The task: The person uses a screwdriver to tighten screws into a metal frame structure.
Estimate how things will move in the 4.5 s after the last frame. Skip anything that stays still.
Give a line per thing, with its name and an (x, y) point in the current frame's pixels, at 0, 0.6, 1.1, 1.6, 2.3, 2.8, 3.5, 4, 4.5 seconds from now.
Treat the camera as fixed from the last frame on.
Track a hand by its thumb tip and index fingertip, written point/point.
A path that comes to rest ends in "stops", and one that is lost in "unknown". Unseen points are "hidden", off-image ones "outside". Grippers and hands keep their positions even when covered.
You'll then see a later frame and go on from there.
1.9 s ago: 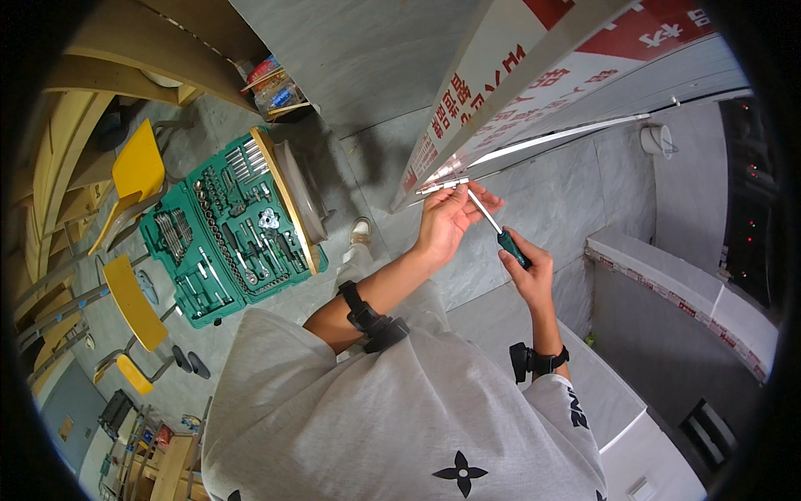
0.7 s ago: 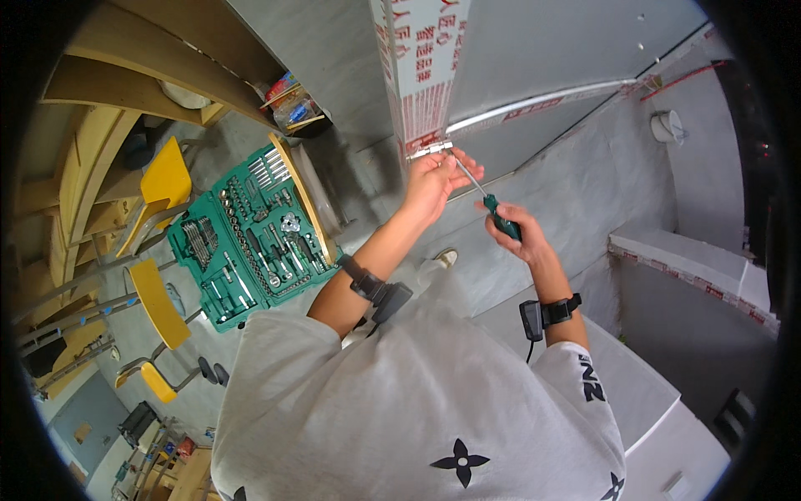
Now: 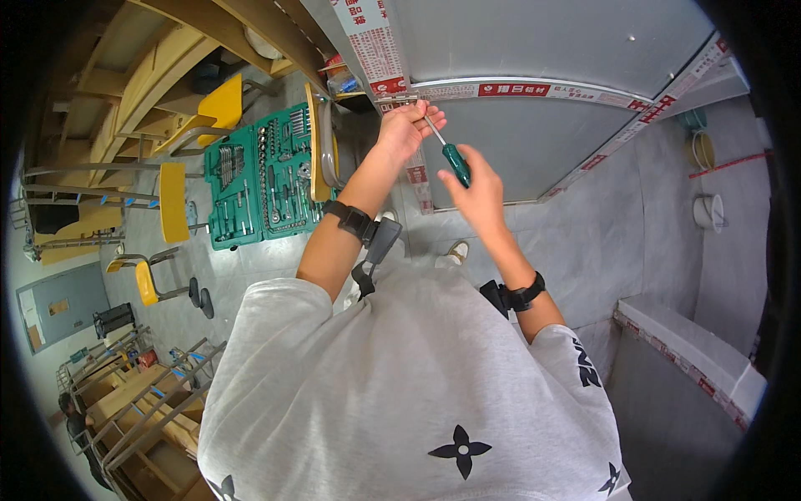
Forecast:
left hand: (422, 102)/(430, 103) (422, 107)/(428, 104) (421, 102)/(430, 101) (419, 105)/(427, 101) (423, 106)/(431, 104) (426, 107)/(432, 107) (431, 110)/(440, 112) (425, 110)/(435, 111) (394, 103)/(367, 99)
right hand: (457, 158)/(452, 153) (448, 160)/(458, 136) (443, 160)/(451, 137) (444, 167)/(452, 145) (453, 164)/(458, 140) (458, 167)/(463, 146) (469, 172)/(461, 167) (463, 155)/(449, 156) (445, 169)/(449, 145)

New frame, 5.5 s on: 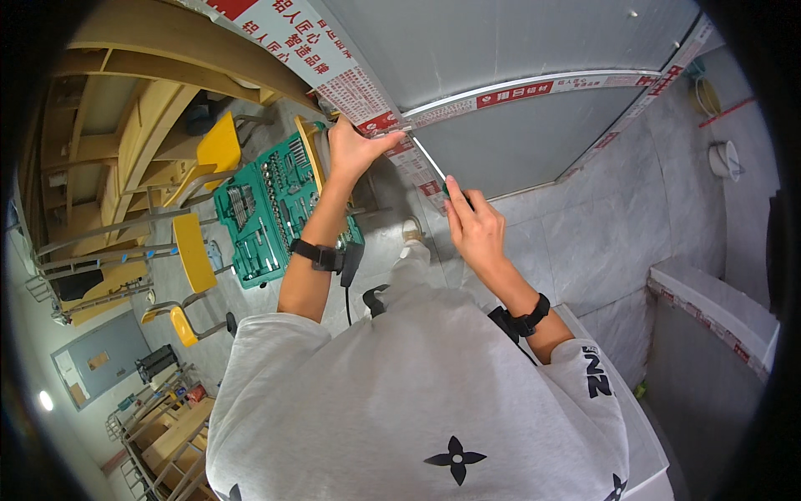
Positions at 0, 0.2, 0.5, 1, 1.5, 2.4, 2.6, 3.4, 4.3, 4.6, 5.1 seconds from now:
green-handled screwdriver: (446, 183) (456, 173) (454, 177) (454, 175) (454, 169) (458, 163) (463, 163) (459, 165) stops
right hand: (452, 200)/(453, 176) (475, 179)/(458, 170) (469, 183)/(463, 176) (466, 187)/(471, 163) (463, 195)/(465, 164) (478, 186)/(460, 164) (478, 171)/(469, 154) (472, 182)/(459, 165) (473, 179)/(467, 167) (476, 191)/(461, 167) (472, 187)/(465, 164)

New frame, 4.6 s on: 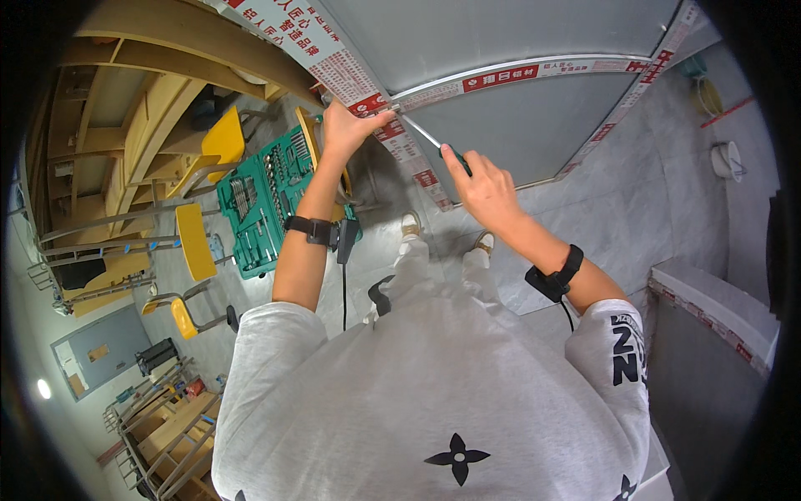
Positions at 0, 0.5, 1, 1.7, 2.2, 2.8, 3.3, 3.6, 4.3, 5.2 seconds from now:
green-handled screwdriver: (444, 150) (448, 154) (445, 154) (447, 152) (443, 150) (441, 146) (442, 142) (445, 139) stops
left hand: (388, 112)/(369, 99) (386, 113)/(373, 105) (388, 116)/(371, 105) (383, 118)/(365, 100) (374, 124)/(358, 95) (374, 118)/(355, 91) (377, 110)/(357, 89) stops
right hand: (464, 174)/(448, 149) (459, 168)/(453, 148) (456, 166)/(452, 149) (454, 167)/(452, 145) (456, 172)/(448, 144) (454, 165)/(444, 139) (453, 145)/(445, 133) (457, 157)/(448, 134) (460, 153)/(450, 129) (463, 152)/(446, 131)

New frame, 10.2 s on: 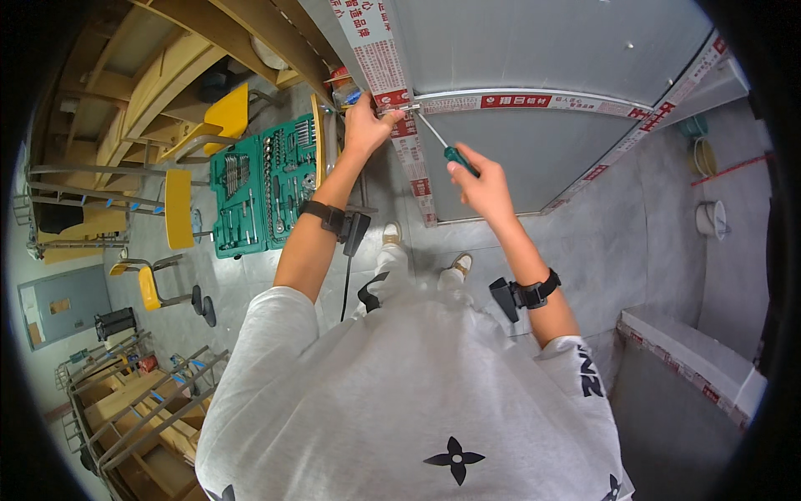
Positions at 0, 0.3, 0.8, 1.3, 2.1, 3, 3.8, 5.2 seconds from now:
green-handled screwdriver: (449, 153) (453, 154) (446, 162) (450, 158) (468, 194) (397, 172) (387, 172) (398, 175)
gray door with taped aluminum frame: (533, 100) (532, 103) (530, 102) (531, 100) (524, 100) (508, 95) (490, 91) (493, 87)
silver slide-bolt latch: (403, 109) (406, 112) (408, 114) (407, 113) (419, 120) stops
left hand: (402, 111)/(384, 97) (398, 118)/(389, 100) (398, 118)/(385, 100) (396, 117)/(387, 99) (410, 125)/(400, 103) (397, 130)/(397, 127) (402, 126)/(404, 125) (403, 122)/(410, 100)
right hand: (455, 161)/(452, 152) (457, 173)/(459, 148) (456, 171)/(449, 158) (460, 168)/(457, 156) (488, 194)/(472, 191) (396, 191)/(412, 170) (378, 195)/(394, 171) (401, 187)/(401, 183)

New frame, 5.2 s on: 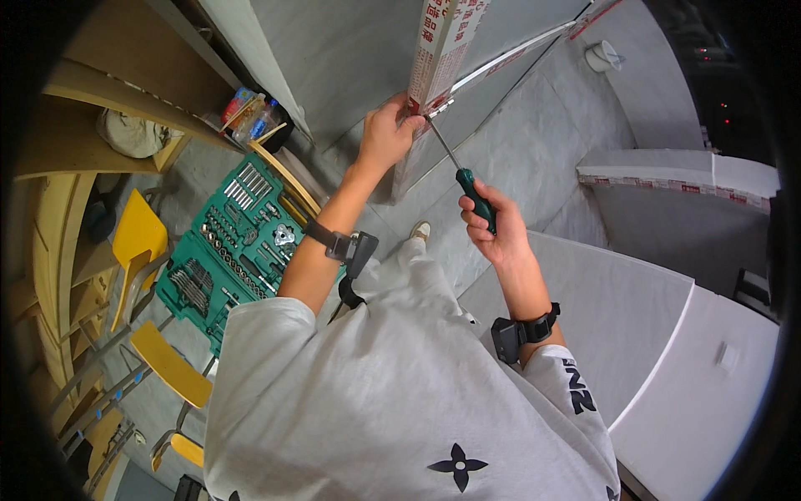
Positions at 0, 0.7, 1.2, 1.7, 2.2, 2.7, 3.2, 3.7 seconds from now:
green-handled screwdriver: (463, 174) (462, 172) (464, 166) (463, 167) (458, 161) (472, 177) (489, 191) (516, 211)
gray door with taped aluminum frame: (511, 60) (516, 61) (517, 63) (518, 62) (518, 63) (518, 62) (530, 62) (536, 64)
silver slide-bolt latch: (438, 108) (437, 107) (433, 108) (430, 105) (429, 105) (434, 109) (427, 108) (417, 106)
left hand: (422, 119)/(415, 94) (417, 115)/(410, 92) (414, 115)/(406, 90) (409, 112)/(403, 90) (409, 113)/(403, 90) (421, 121)/(409, 97) (428, 116)/(399, 102) (421, 109)/(388, 98)
right hand: (480, 183)/(468, 179) (477, 182)/(463, 169) (476, 178)/(474, 165) (465, 195)/(469, 165) (466, 194)/(467, 162) (480, 197)/(484, 169) (497, 210)/(500, 190) (522, 223)/(523, 207)

